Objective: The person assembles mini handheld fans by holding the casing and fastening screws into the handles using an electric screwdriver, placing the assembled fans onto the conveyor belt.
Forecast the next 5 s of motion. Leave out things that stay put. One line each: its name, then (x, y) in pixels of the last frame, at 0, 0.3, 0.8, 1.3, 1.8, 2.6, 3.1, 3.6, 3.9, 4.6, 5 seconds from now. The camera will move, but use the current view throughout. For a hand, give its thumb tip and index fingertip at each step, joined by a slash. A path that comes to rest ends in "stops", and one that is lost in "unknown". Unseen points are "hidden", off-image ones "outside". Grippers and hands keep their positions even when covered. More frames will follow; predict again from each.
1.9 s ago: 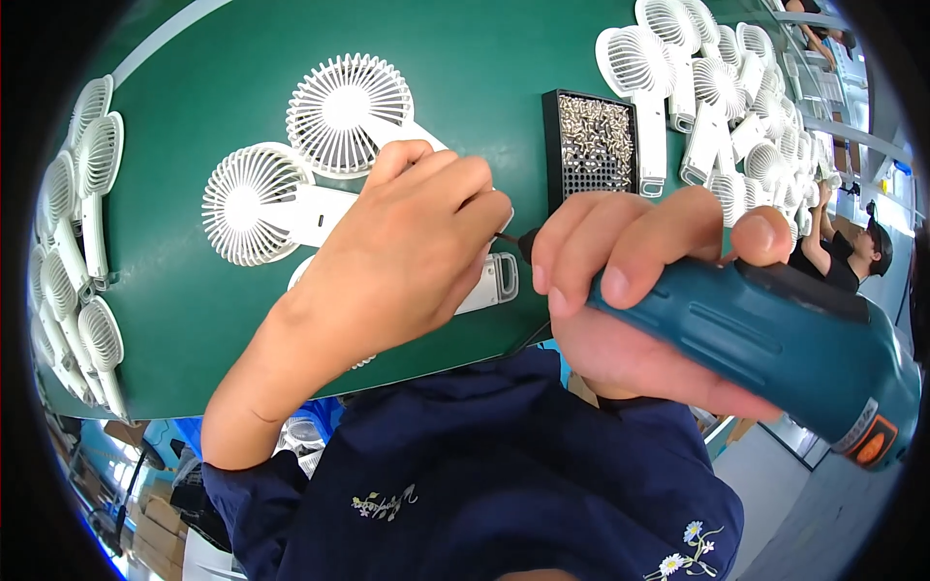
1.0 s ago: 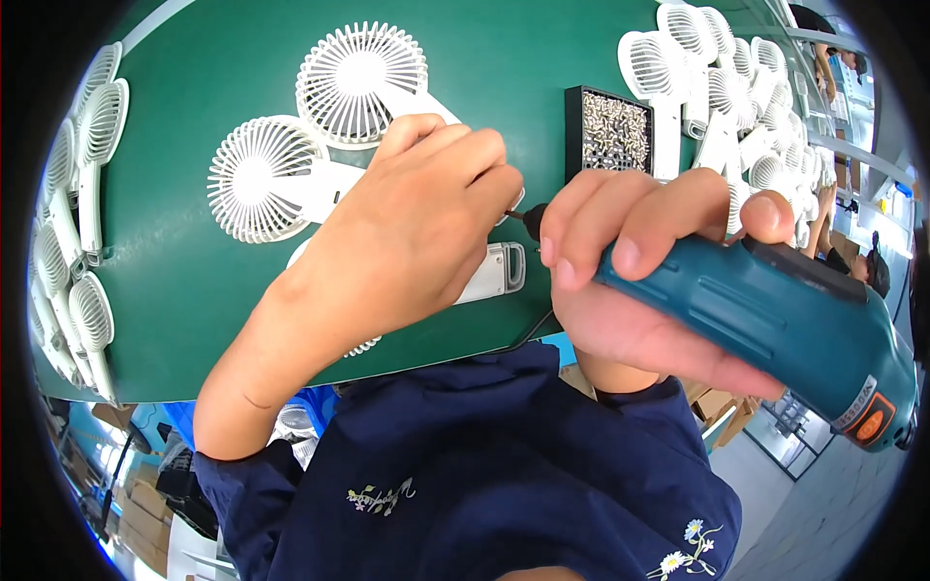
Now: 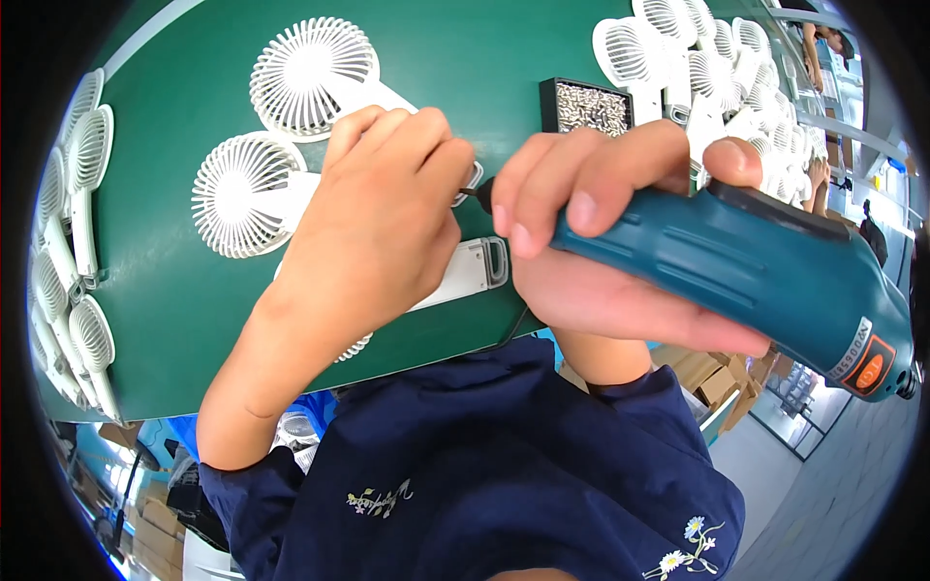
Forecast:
teal electric screwdriver: (727, 269) (732, 265) (749, 282) (735, 253) (734, 260) (703, 159) (734, 302) (699, 282) (717, 284) (747, 294) (712, 228)
white handheld fan: (356, 102) (357, 101) (352, 99) (349, 99) (346, 97) (345, 95) (353, 102) (346, 103) (352, 98) outside outside
white handheld fan: (291, 203) (291, 203) (291, 203) (291, 203) (291, 203) (291, 203) (291, 203) (291, 203) (291, 203) (291, 203) (292, 174)
left hand: (429, 209)/(452, 184) (421, 201)/(450, 175) (445, 216)/(452, 194) (439, 203)/(440, 181) (441, 194)/(451, 178) (450, 208)/(454, 177) (405, 180)/(442, 135) (411, 174)/(441, 131) (411, 164)/(446, 123) (362, 51)/outside (358, 217)/(376, 172)
right hand: (752, 372)/(767, 147) (692, 309)/(718, 133) (790, 375)/(801, 172) (779, 354)/(784, 119) (754, 369)/(744, 96) (793, 208)/(747, 90) (780, 411)/(816, 176) (744, 413)/(731, 133) (752, 406)/(760, 157) (770, 364)/(778, 226) (732, 330)/(658, 117)

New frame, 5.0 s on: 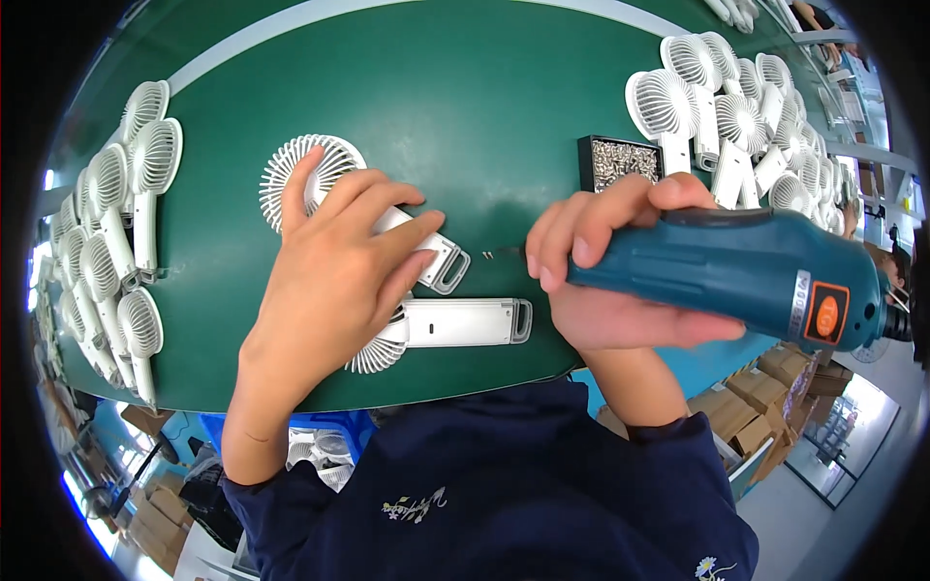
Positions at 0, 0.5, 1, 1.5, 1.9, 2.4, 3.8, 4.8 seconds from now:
teal electric screwdriver: (719, 272) (730, 285) (717, 306) (709, 297) (670, 347) (670, 336) (689, 239) (658, 328)
left hand: (414, 256)/(431, 217) (462, 285)/(472, 241) (459, 289)/(451, 277) (455, 275)/(449, 263) (462, 262)/(443, 259) (463, 266)/(463, 252) (466, 273)/(449, 265) (435, 237)/(434, 210)
right hand: (742, 366)/(668, 175) (821, 350)/(767, 154) (807, 387)/(760, 183) (806, 384)/(728, 145) (741, 475)/(647, 219) (734, 459)/(620, 206) (800, 336)/(650, 93) (736, 450)/(619, 209)

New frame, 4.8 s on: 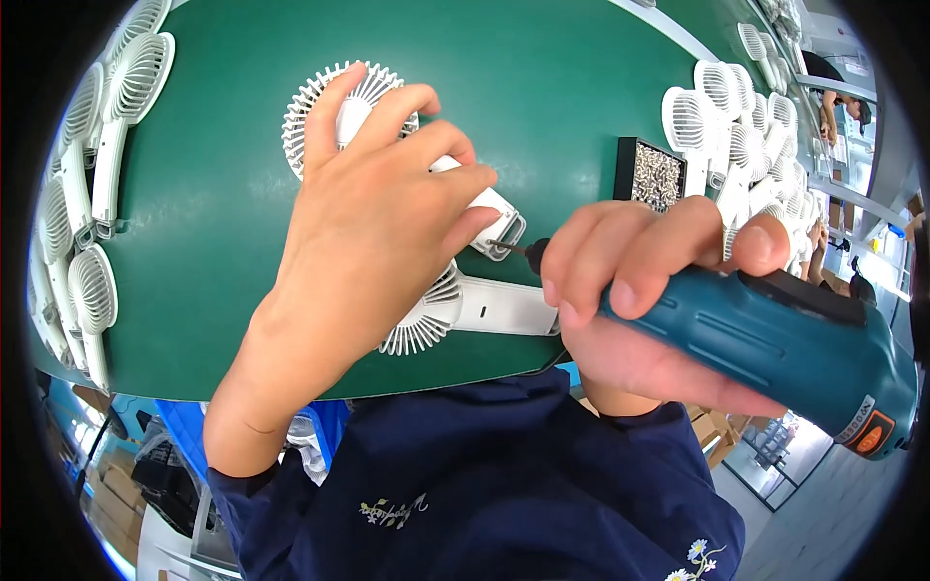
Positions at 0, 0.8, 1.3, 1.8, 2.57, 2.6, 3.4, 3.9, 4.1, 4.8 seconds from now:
teal electric screwdriver: (748, 337) (757, 338) (756, 334) (761, 327) (777, 338) (782, 336) (780, 346) (786, 367) (782, 355) (781, 331)
white handheld fan: (400, 160) (442, 131) outside hidden hidden hidden hidden hidden hidden hidden
white handheld fan: (465, 305) (465, 305) (482, 286) (465, 311) (493, 277) (496, 274) (490, 275) (479, 281) (474, 279) (529, 269)
left hand: (469, 211)/(474, 182) (474, 158)/(504, 113) (534, 320)/(563, 216) outside (561, 316)/(572, 294) (563, 316)/(568, 295) (542, 295)/(546, 275) (537, 298)/(551, 262) (537, 295)/(548, 261) (550, 281)/(557, 265)
right hand: (775, 433)/(771, 248) (778, 391)/(780, 284) (762, 387)/(757, 275) (783, 380)/(785, 274) (814, 380)/(813, 273) (815, 378)/(813, 272) (790, 412)/(806, 283) (752, 366)/(776, 290) (726, 359)/(757, 278) (790, 384)/(801, 285)

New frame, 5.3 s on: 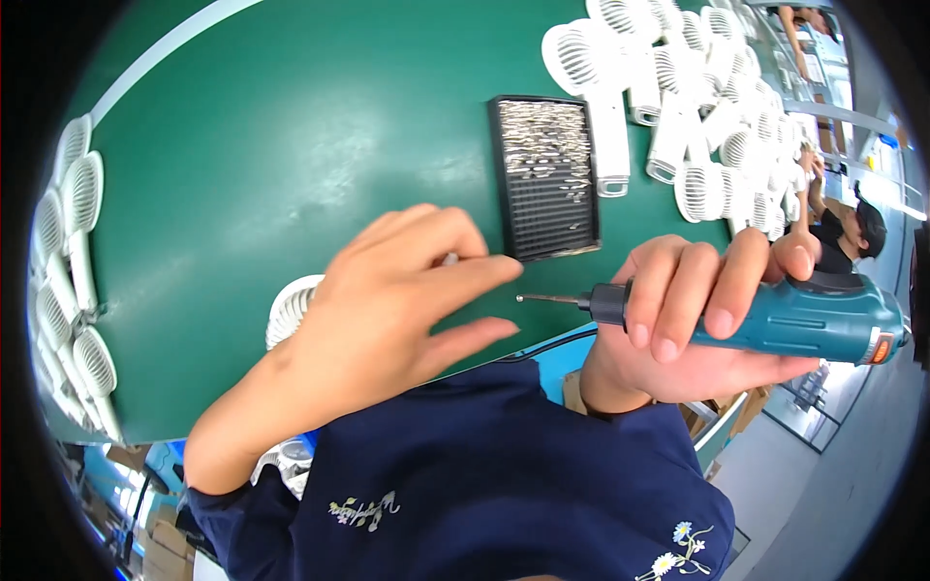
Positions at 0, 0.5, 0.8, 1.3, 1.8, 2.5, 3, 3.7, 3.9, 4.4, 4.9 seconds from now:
teal electric screwdriver: (763, 317) (739, 317) (711, 370) (691, 404) (733, 291) (619, 232) (691, 263) (583, 214) (592, 218) (634, 215) (614, 264)
white handheld fan: (366, 293) (357, 295) (360, 294) (353, 291) (311, 172) outside outside outside outside hidden hidden
black screw tray: (545, 176) (545, 176) (545, 176) (545, 176) (545, 176) (523, 192) (447, 149) stops
white handheld fan: (80, 229) (80, 229) (80, 229) (80, 229) (80, 229) (80, 229) (80, 229) (96, 225) (134, 191) (233, 231) (264, 262)
white handheld fan: (54, 254) (54, 254) (54, 254) (54, 254) (54, 254) (54, 254) (54, 254) (57, 266) (82, 216) (164, 293) (162, 308)
left hand: (483, 323)/(507, 271) (469, 319)/(467, 302) (456, 292)/(458, 275) (448, 291)/(452, 274) (350, 199)/(389, 141) (459, 251)/(489, 139) (380, 294)/(396, 238) (111, 220)/(72, 239) (146, 211)/(112, 209) (290, 345)/(224, 254) (320, 318)/(285, 248)
right hand: (825, 363)/(805, 241) (797, 383)/(768, 227) (743, 451)/(708, 295) (624, 398)/(608, 316) (781, 324)/(736, 237) (644, 244)/(577, 225) (743, 297)/(661, 195) (635, 216)/(542, 174) (643, 224)/(555, 181) (701, 249)/(583, 156) (686, 342)/(537, 177)

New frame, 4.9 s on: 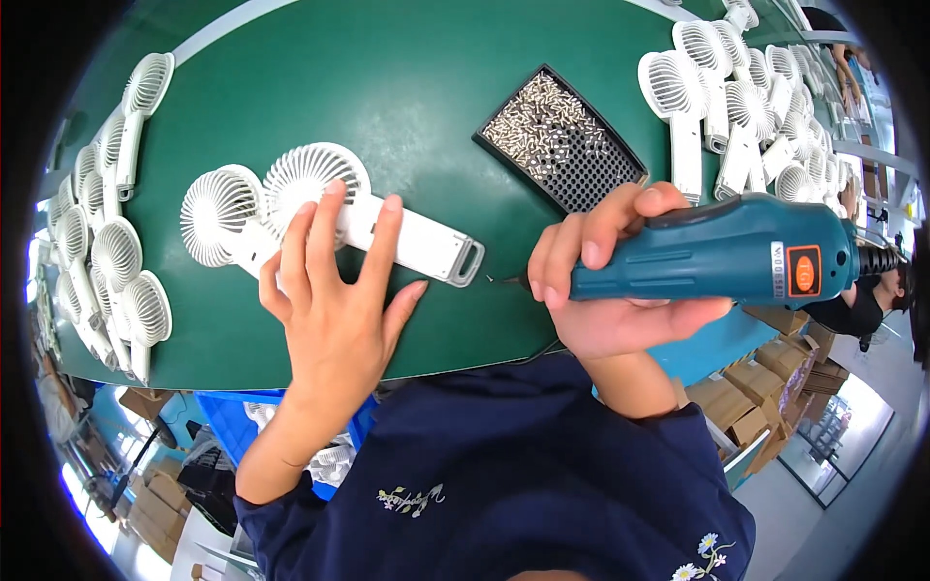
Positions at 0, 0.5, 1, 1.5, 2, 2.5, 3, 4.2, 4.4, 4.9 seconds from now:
teal electric screwdriver: (697, 259) (733, 263) (736, 254) (728, 247) (683, 292) (764, 334) (797, 213) (749, 298) (731, 323) (688, 422)
white handheld fan: (363, 221) (371, 232) (369, 228) (368, 226) (361, 223) (368, 221) (407, 227) (388, 231) (388, 233) (381, 236)
left hand: (406, 286)/(390, 210) (483, 307)/(496, 276) (483, 302)/(487, 277) (481, 295)/(482, 269) (469, 267)/(467, 251) (446, 292)/(467, 236) (503, 248)/(497, 199) (500, 273)/(492, 256) (491, 276)/(487, 266) (485, 265)/(482, 260)
right hand: (745, 334)/(647, 179) (814, 318)/(750, 157) (820, 305)/(769, 149) (816, 300)/(755, 125) (720, 403)/(628, 148) (811, 429)/(835, 267) (828, 293)/(806, 139) (793, 403)/(713, 194) (774, 418)/(708, 223) (629, 392)/(614, 314)

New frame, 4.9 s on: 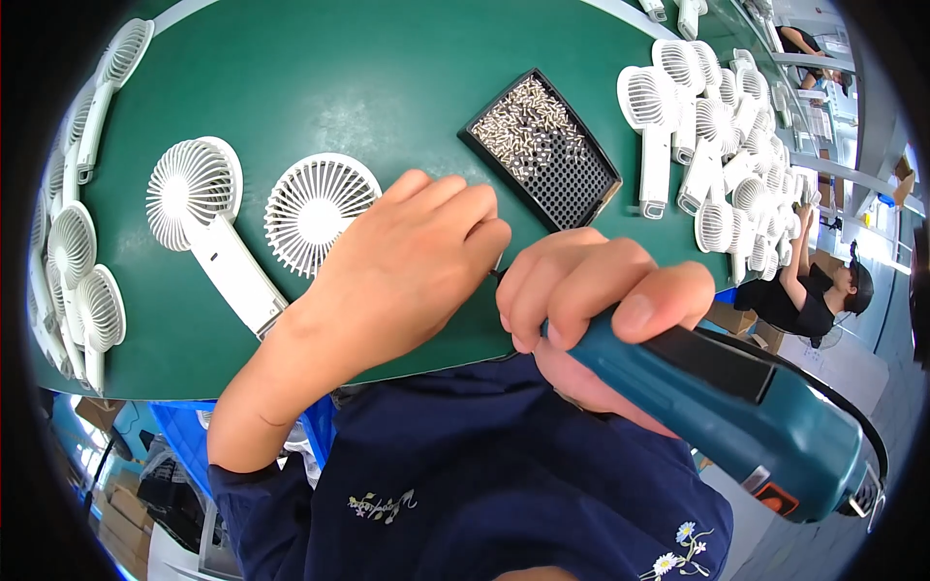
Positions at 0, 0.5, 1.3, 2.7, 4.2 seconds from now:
teal electric screwdriver: (705, 399) (738, 311) (751, 210) (744, 225) (753, 233)
white handheld fan: (375, 229) (346, 36) outside hidden hidden
white handheld fan: (214, 234) (214, 234) (373, 255) (415, 236) (405, 244)
left hand: (465, 265)/(464, 260) (376, 66)/(418, 53) (424, 286)/(429, 225) (513, 250)/(518, 230) (498, 249)/(503, 218)
right hand: (645, 380)/(638, 309) (774, 356)/(773, 255) (781, 272)/(759, 143) (802, 263)/(774, 155) (767, 343)/(703, 114)

